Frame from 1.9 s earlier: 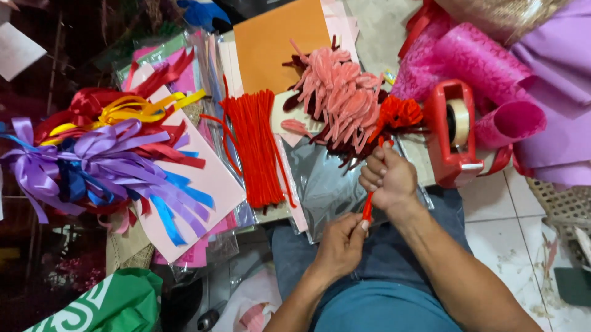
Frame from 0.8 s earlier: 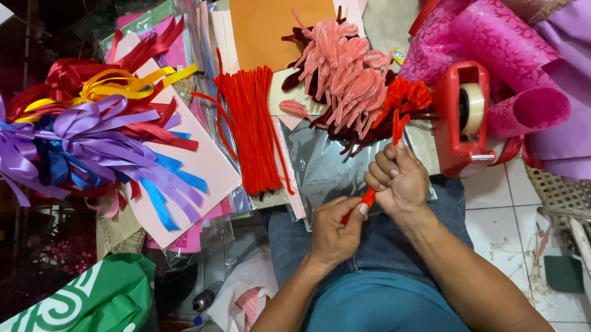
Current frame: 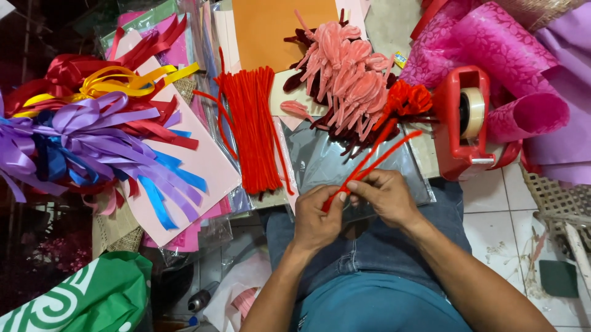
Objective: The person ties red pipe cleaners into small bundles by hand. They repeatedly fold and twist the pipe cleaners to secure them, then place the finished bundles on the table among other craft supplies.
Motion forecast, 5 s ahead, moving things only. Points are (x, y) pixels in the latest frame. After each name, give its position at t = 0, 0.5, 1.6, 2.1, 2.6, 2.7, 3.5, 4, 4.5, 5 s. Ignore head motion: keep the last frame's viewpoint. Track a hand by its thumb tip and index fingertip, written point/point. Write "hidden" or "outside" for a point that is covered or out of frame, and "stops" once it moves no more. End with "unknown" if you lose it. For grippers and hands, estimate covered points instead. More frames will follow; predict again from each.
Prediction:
red pipe cleaner bundle with two long ends: (346, 186) (345, 189) (349, 208) (331, 226) (334, 211) (335, 213) (328, 193) (353, 206) (354, 199) (357, 201)
left hand: (344, 190)/(350, 192) (344, 194)/(345, 192) (346, 211)/(349, 209) (329, 227)/(333, 232) (336, 223)/(340, 223) (336, 222)/(339, 223) (329, 198)/(336, 198) (353, 213)/(358, 219) (352, 206)/(358, 218) (359, 211)/(366, 223)
right hand: (349, 182)/(351, 188) (353, 192)/(344, 188) (354, 205)/(355, 209) (329, 232)/(341, 233) (332, 207)/(340, 220) (333, 203)/(341, 217) (387, 188)/(380, 189) (363, 147)/(352, 158) (356, 156)/(355, 165) (374, 130)/(370, 158)

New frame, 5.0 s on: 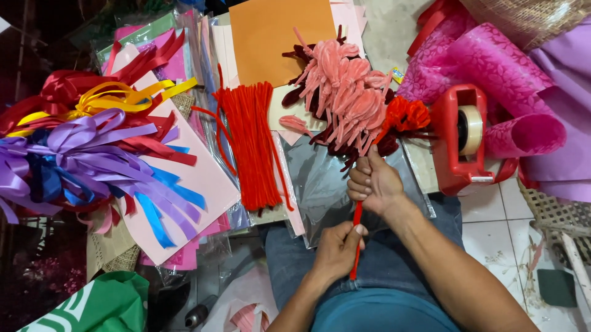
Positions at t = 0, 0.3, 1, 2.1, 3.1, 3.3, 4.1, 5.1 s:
left hand: (360, 227)/(367, 239) (365, 229)/(371, 249) (366, 231)/(370, 250) (355, 227)/(354, 225) (346, 228)/(346, 227) (343, 227)/(344, 230) (350, 215)/(349, 215) (348, 210)/(349, 214)
right hand: (373, 144)/(369, 173) (369, 145)/(371, 176) (361, 179)/(339, 185) (342, 205)/(348, 215) (346, 217)/(351, 220) (352, 222)/(362, 227) (350, 229)/(349, 221) (349, 203)/(347, 200)

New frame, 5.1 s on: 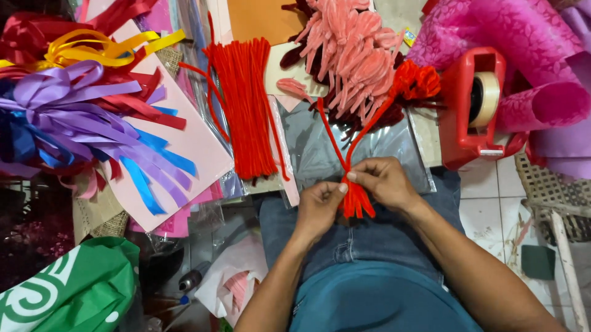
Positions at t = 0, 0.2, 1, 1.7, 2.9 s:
left hand: (347, 183)/(347, 187) (344, 183)/(351, 193) (347, 194)/(349, 193) (353, 200)/(349, 202) (350, 189)/(357, 197)
right hand: (348, 175)/(347, 173) (342, 176)/(340, 174) (349, 185)/(348, 184) (352, 188)/(357, 189) (350, 178)/(353, 180)

